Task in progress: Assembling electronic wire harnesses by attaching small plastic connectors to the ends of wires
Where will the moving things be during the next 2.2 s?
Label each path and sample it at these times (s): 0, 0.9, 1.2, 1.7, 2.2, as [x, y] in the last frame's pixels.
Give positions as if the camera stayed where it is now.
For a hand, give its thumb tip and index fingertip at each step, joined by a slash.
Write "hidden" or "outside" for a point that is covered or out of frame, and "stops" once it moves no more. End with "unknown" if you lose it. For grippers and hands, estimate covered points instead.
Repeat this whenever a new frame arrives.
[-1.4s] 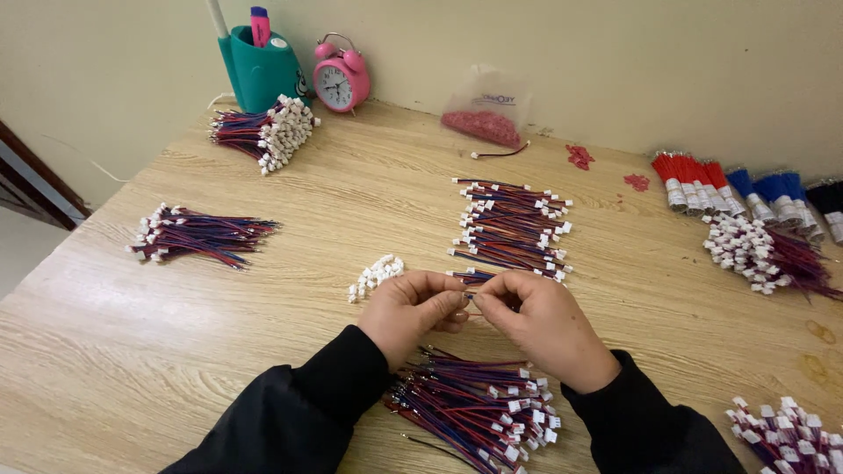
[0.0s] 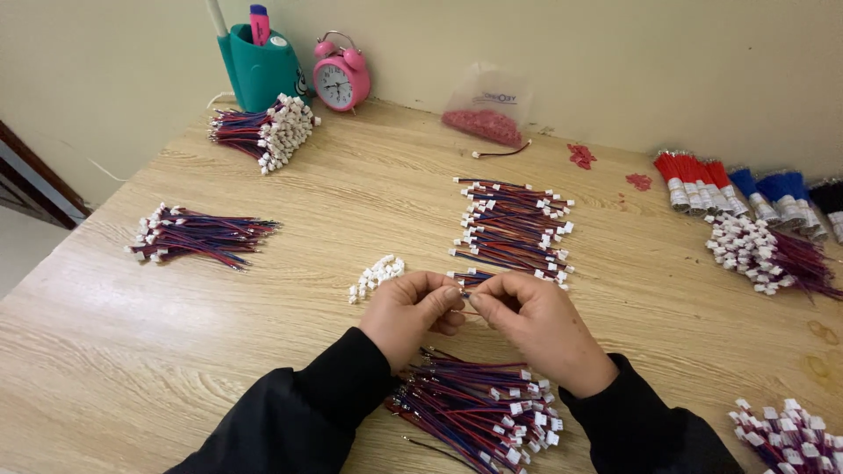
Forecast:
right hand: [477, 295]/[470, 300] [470, 303]/[471, 305] [470, 303]/[471, 311] [473, 307]/[471, 308] [473, 307]/[476, 319]

